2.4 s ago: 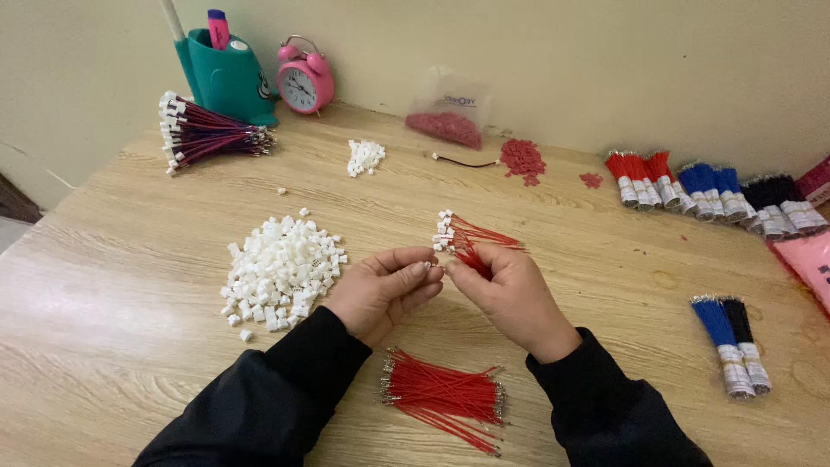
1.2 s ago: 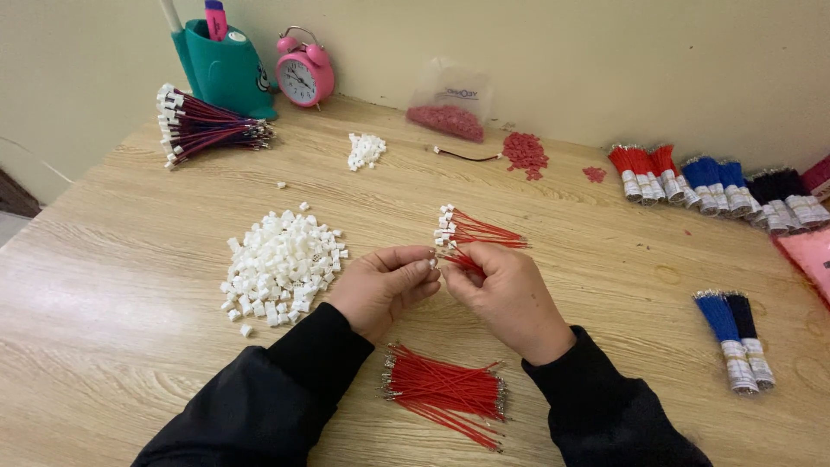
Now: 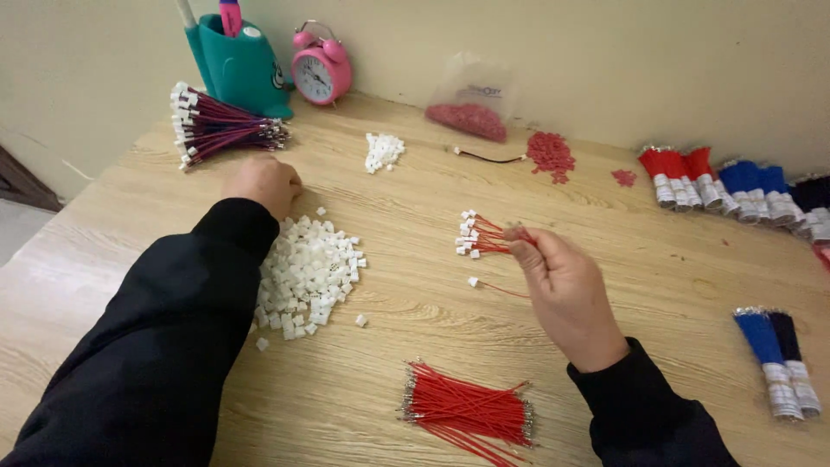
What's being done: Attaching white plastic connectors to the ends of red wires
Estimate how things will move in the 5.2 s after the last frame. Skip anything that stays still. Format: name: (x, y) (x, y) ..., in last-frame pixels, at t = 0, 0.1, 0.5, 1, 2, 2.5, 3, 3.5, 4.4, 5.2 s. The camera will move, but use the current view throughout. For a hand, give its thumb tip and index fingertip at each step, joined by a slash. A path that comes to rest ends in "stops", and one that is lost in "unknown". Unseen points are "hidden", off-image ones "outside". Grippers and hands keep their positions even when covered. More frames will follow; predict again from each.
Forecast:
small bunch of red wires: (521, 239) (516, 239) (524, 241) (517, 248) (501, 272) (504, 272) (503, 272) (502, 275) (508, 259) (501, 265)
left hand: (298, 188)/(296, 185) (294, 191)/(290, 178) (490, 297)/(486, 293) (477, 256)/(482, 259) (454, 259)/(465, 261) (468, 267)/(472, 268) (454, 260)/(463, 260) (457, 260)/(465, 261) (375, 273)/(380, 252) (462, 271)/(463, 251)
right hand: (521, 235)/(507, 233) (516, 241)/(505, 240) (520, 247)/(506, 254) (505, 253)/(498, 251) (483, 280)/(482, 275) (482, 275)/(482, 274) (484, 276)/(485, 278) (480, 278)/(484, 277) (499, 265)/(497, 265) (484, 266)/(485, 284)

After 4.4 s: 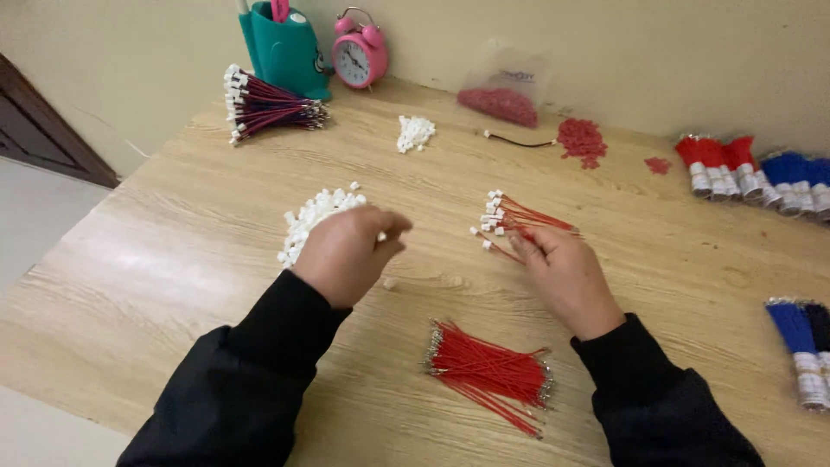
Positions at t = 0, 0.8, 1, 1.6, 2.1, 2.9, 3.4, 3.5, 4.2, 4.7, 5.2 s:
small bunch of red wires: (527, 236) (519, 239) (517, 238) (520, 243) (521, 236) (522, 242) (520, 242) (521, 243) (528, 243) (537, 216) (515, 238)
white plastic connector: (389, 282) hidden hidden hidden (482, 241) (485, 242) (486, 244) (487, 244) (495, 240) (495, 240) hidden
left hand: (400, 243)/(405, 224) (482, 245)/(484, 228) (494, 253)/(493, 238) (484, 248)/(486, 245) (486, 249)/(483, 223) (478, 246)/(480, 232) (480, 247)/(478, 232) (481, 248)/(478, 232) (417, 227)/(420, 195) (312, 304)/(310, 296) (454, 243)/(466, 237)
right hand: (518, 240)/(516, 242) (502, 239)/(503, 257) (502, 242)/(503, 259) (497, 251)/(498, 250) (508, 242)/(504, 247) (508, 251)/(506, 254) (508, 254)/(507, 256) (507, 251)/(505, 255) (514, 239)/(516, 244) (530, 224)/(528, 218) (500, 246)/(511, 268)

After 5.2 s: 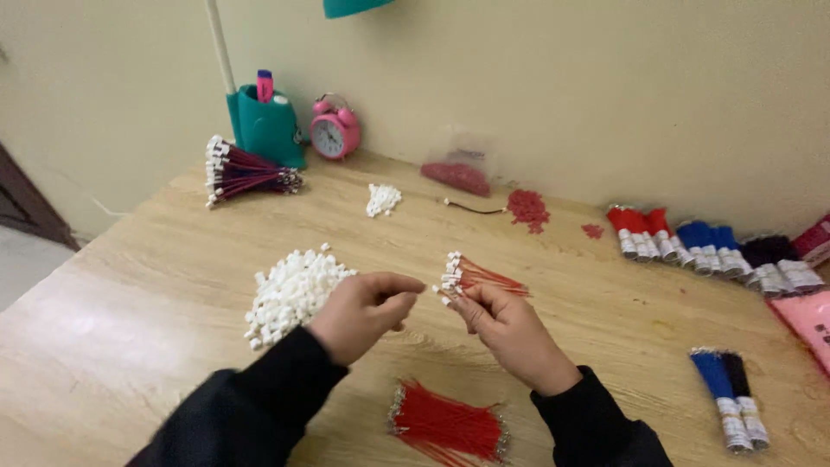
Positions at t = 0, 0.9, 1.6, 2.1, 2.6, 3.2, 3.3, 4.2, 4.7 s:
small bunch of red wires: (467, 293) (470, 298) (469, 300) (473, 300) (473, 302) (473, 302) (473, 302) (487, 283) (482, 280)
left hand: (414, 297)/(425, 292) (442, 305)/(439, 294) (443, 306)/(446, 305) (434, 298)/(442, 289) (437, 299)/(444, 292) (440, 302)/(443, 293) (440, 305)/(444, 294) (332, 245)/(325, 232) (320, 237)/(314, 239)
right hand: (454, 300)/(464, 320) (460, 305)/(460, 309) (460, 308)/(458, 307) (460, 305)/(459, 312) (457, 306)/(456, 310) (456, 305)/(456, 307) (456, 306)/(455, 310) (480, 285)/(475, 288) (481, 280)/(474, 286)

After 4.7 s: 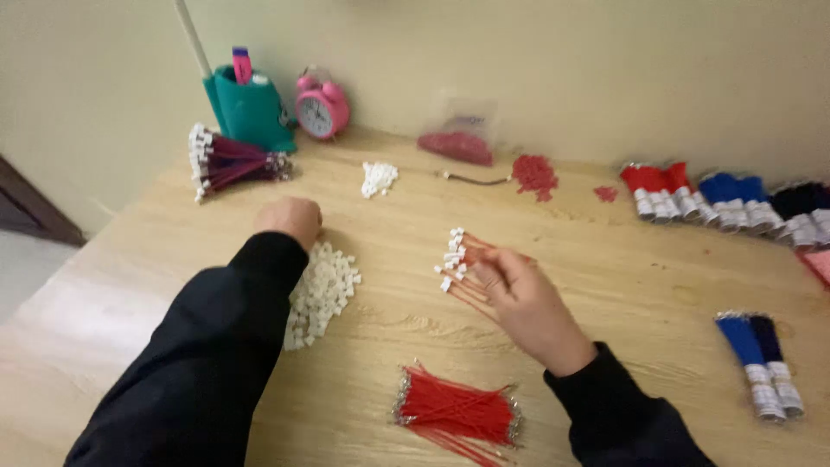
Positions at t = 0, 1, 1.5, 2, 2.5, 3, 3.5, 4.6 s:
small bunch of red wires: (481, 257) (472, 277) (477, 276) (473, 279) (472, 273) (493, 250) (487, 256) (463, 281)
left hand: (316, 222)/(311, 224) (443, 288)/(446, 280) (437, 289)/(446, 275) (439, 289)/(446, 277) (420, 272)/(428, 253) (354, 254)/(354, 248) (365, 251)/(365, 250) (448, 282)/(448, 279)
right hand: (480, 257)/(474, 264) (458, 288)/(461, 288) (462, 291)/(461, 287) (452, 294)/(456, 294) (463, 280)/(465, 287) (487, 258)/(483, 273) (483, 261)/(477, 272) (454, 289)/(456, 301)

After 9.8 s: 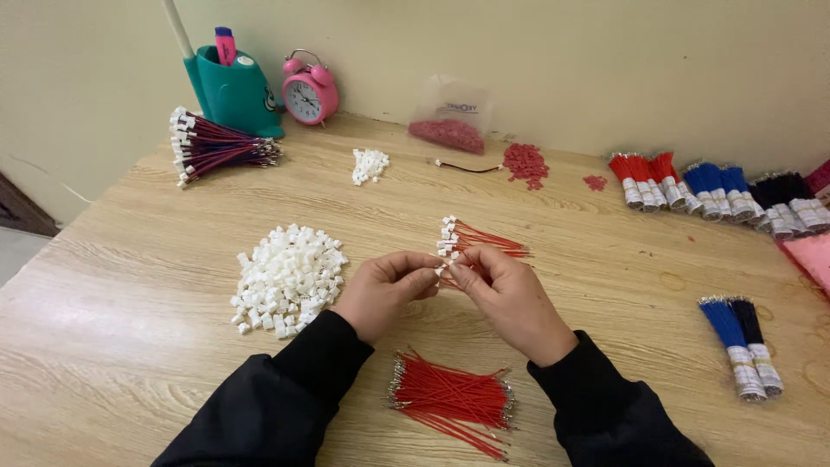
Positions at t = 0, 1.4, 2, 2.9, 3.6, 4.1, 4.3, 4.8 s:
small bunch of red wires: (472, 266) (464, 273) (488, 242) (462, 262) (469, 267) (466, 271) (463, 273) (471, 258)
left hand: (435, 273)/(439, 261) (440, 274)/(443, 262) (376, 268)/(369, 260) (403, 268)/(405, 257) (428, 275)/(434, 263) (429, 276)/(434, 263) (436, 277)/(440, 263) (370, 246)/(381, 230)
right hand: (456, 267)/(450, 268) (446, 277)/(445, 278) (482, 246)/(477, 256) (456, 269)/(451, 268) (455, 277)/(451, 274) (452, 277)/(452, 280) (447, 277)/(450, 283) (471, 263)/(470, 272)

